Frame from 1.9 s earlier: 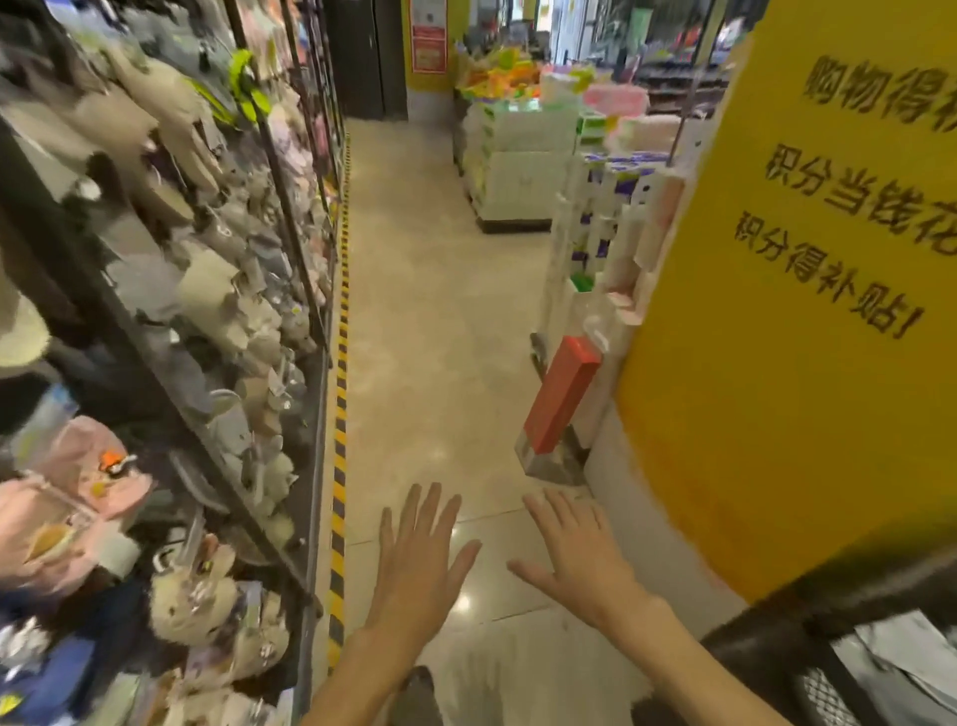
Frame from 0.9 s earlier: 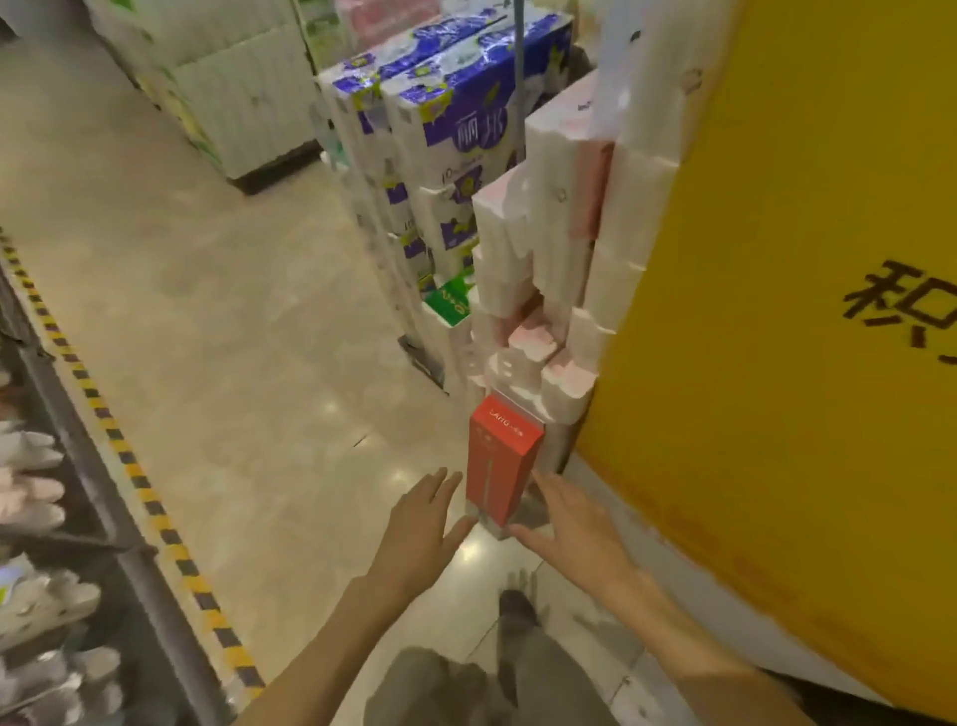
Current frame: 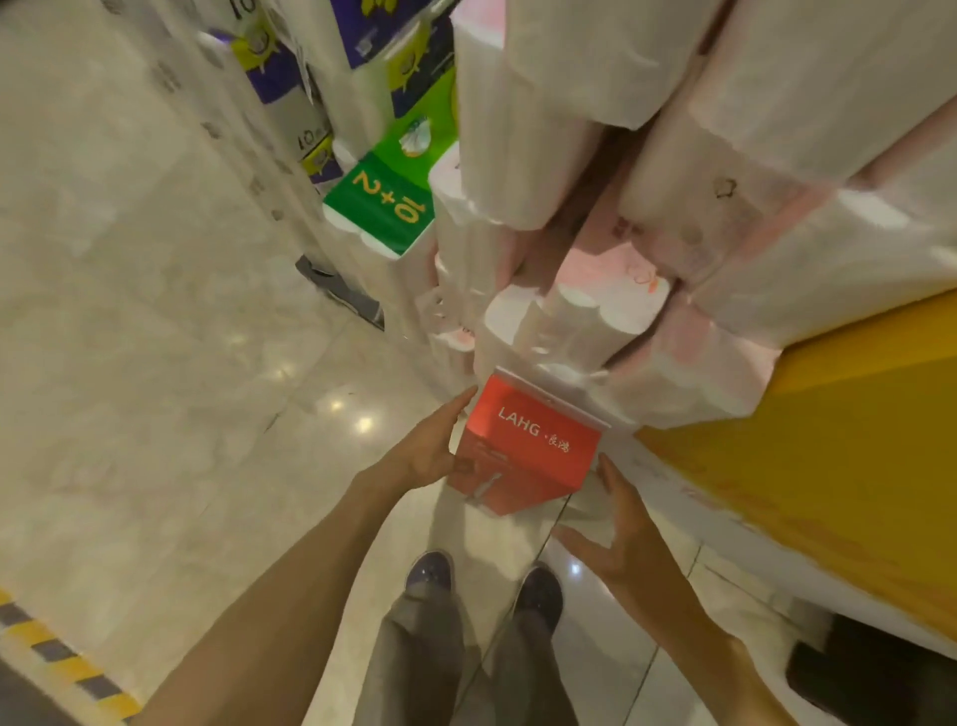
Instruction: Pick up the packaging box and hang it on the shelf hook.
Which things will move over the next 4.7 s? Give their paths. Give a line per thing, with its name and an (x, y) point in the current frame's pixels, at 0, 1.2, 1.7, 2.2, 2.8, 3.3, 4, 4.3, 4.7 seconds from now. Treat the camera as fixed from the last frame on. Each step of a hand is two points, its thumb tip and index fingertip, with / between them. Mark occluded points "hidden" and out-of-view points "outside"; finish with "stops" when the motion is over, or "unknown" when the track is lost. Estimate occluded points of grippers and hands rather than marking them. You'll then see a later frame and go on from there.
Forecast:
tall red LAHG mop box: (520, 452) (570, 495) outside hidden hidden hidden hidden hidden hidden
left hand: (470, 473)/(468, 391) (567, 570)/(565, 425) unknown
right hand: (549, 525)/(590, 450) (679, 623)/(750, 497) unknown

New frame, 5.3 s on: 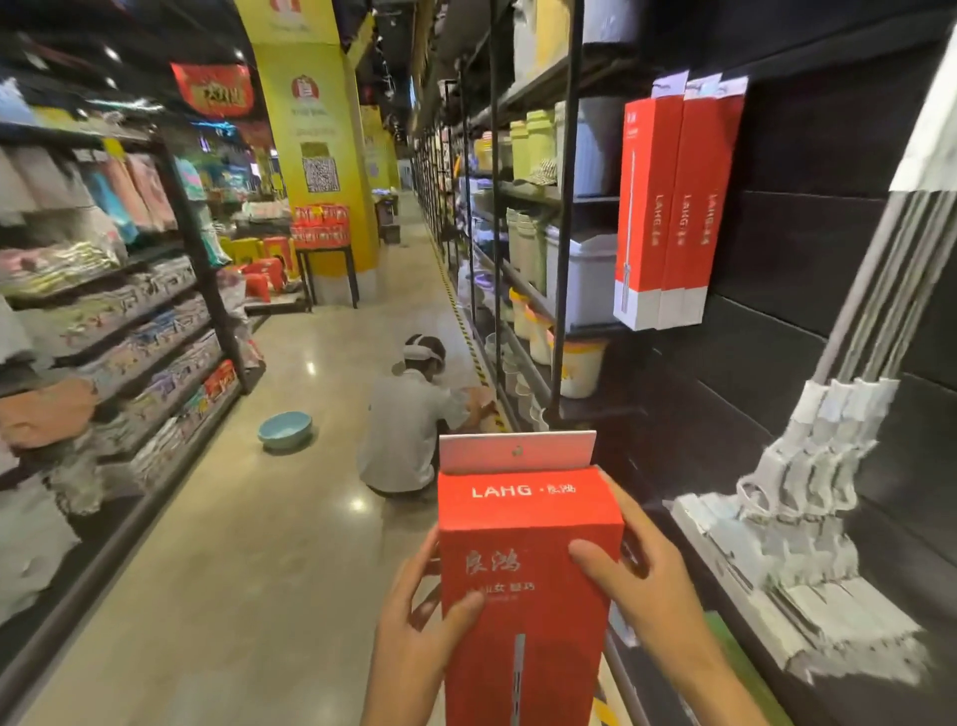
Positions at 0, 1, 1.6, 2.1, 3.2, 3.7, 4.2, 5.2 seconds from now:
tall red LAHG mop box: (525, 591) (552, 301) (590, 224) (593, 176) (598, 152) hidden hidden (603, 155)
left hand: (486, 601)/(443, 523) (533, 268)/(529, 257) (570, 198)/(574, 193) (571, 152)/(584, 147) (589, 124)/(604, 124) unknown
right hand: (573, 542)/(593, 471) (572, 258)/(586, 240) (600, 180)/(620, 154) (596, 130)/(619, 99) (598, 103)/(590, 99) unknown

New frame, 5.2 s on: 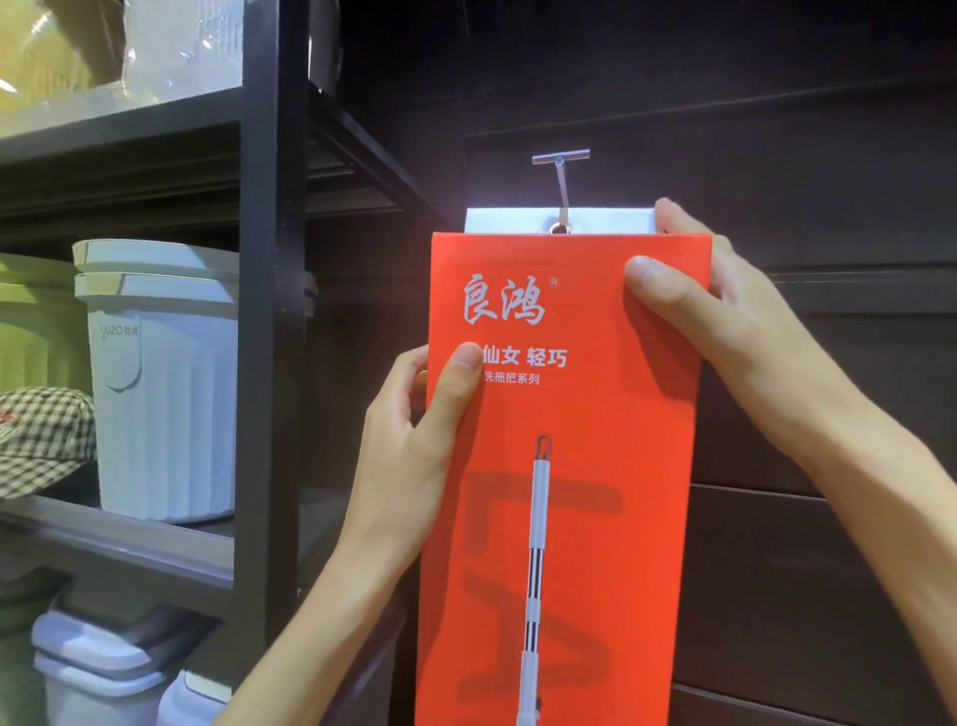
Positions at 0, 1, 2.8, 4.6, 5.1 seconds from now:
tall red LAHG mop box: (556, 476) (556, 505) (629, 536) stops
left hand: (469, 345)/(482, 356) (478, 372)/(515, 403) (658, 582)/(648, 508) unknown
right hand: (636, 265)/(646, 258) (621, 325)/(635, 253) (621, 653)/(628, 620) unknown

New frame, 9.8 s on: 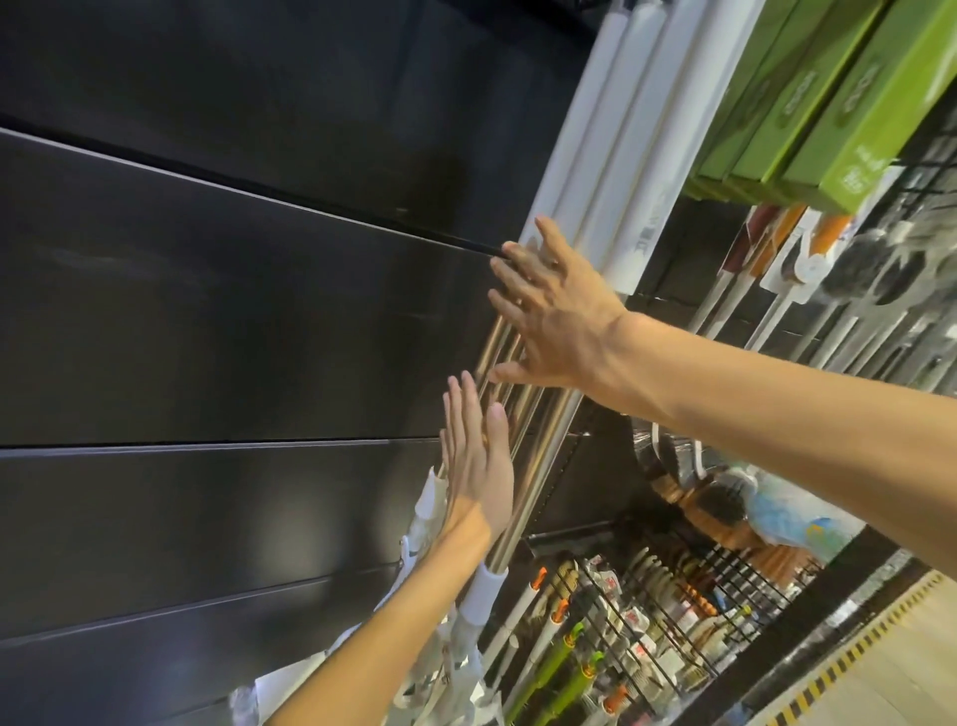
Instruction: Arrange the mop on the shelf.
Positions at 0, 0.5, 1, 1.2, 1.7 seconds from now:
left hand: (495, 406)/(467, 370) (484, 418)/(457, 381) (464, 490)/(433, 465) (457, 502)/(432, 474) (464, 518)/(445, 482)
right hand: (489, 369)/(481, 277) (486, 363)/(481, 273) (470, 450)/(463, 365) (458, 482)/(455, 396) (462, 520)/(456, 430)

